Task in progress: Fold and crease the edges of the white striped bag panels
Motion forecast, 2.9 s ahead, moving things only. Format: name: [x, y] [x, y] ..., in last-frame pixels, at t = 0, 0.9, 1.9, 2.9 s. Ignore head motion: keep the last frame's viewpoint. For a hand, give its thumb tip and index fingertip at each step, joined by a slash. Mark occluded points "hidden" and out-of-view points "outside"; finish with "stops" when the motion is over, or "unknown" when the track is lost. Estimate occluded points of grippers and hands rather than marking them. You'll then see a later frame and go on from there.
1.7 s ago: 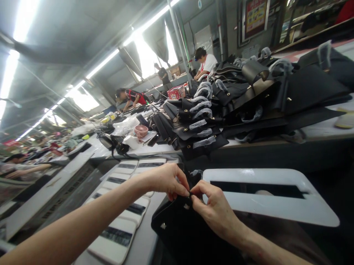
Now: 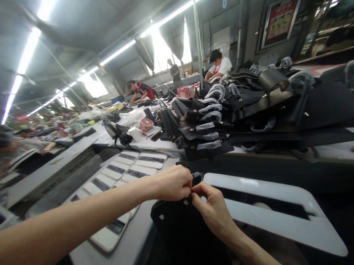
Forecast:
black leather bag with metal studs: [180, 223] [180, 221] [180, 207] [183, 217]
left hand: [187, 191]/[186, 193] [170, 191]/[174, 184] [168, 193]/[172, 193] [169, 190]/[170, 190]
right hand: [191, 193]/[191, 198] [192, 189]/[196, 196] [188, 185]/[193, 194] [191, 182]/[193, 189]

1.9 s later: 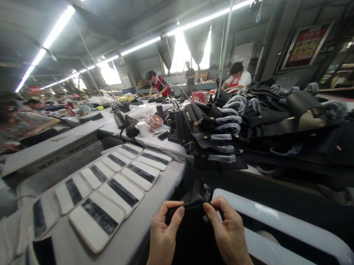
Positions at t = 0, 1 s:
black leather bag with metal studs: [195, 228] [195, 240]
right hand: [207, 203]/[210, 215] [207, 199]/[207, 208]

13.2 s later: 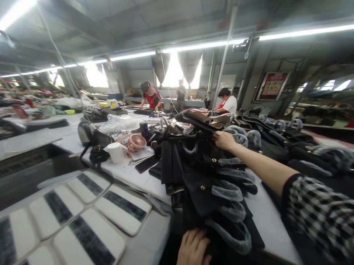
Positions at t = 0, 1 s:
black leather bag body with plastic-wrapped handle and tan lining: [199, 125] [210, 133]
left hand: [210, 254]/[210, 242] outside
right hand: [211, 140]/[212, 137] [275, 249]/[263, 232]

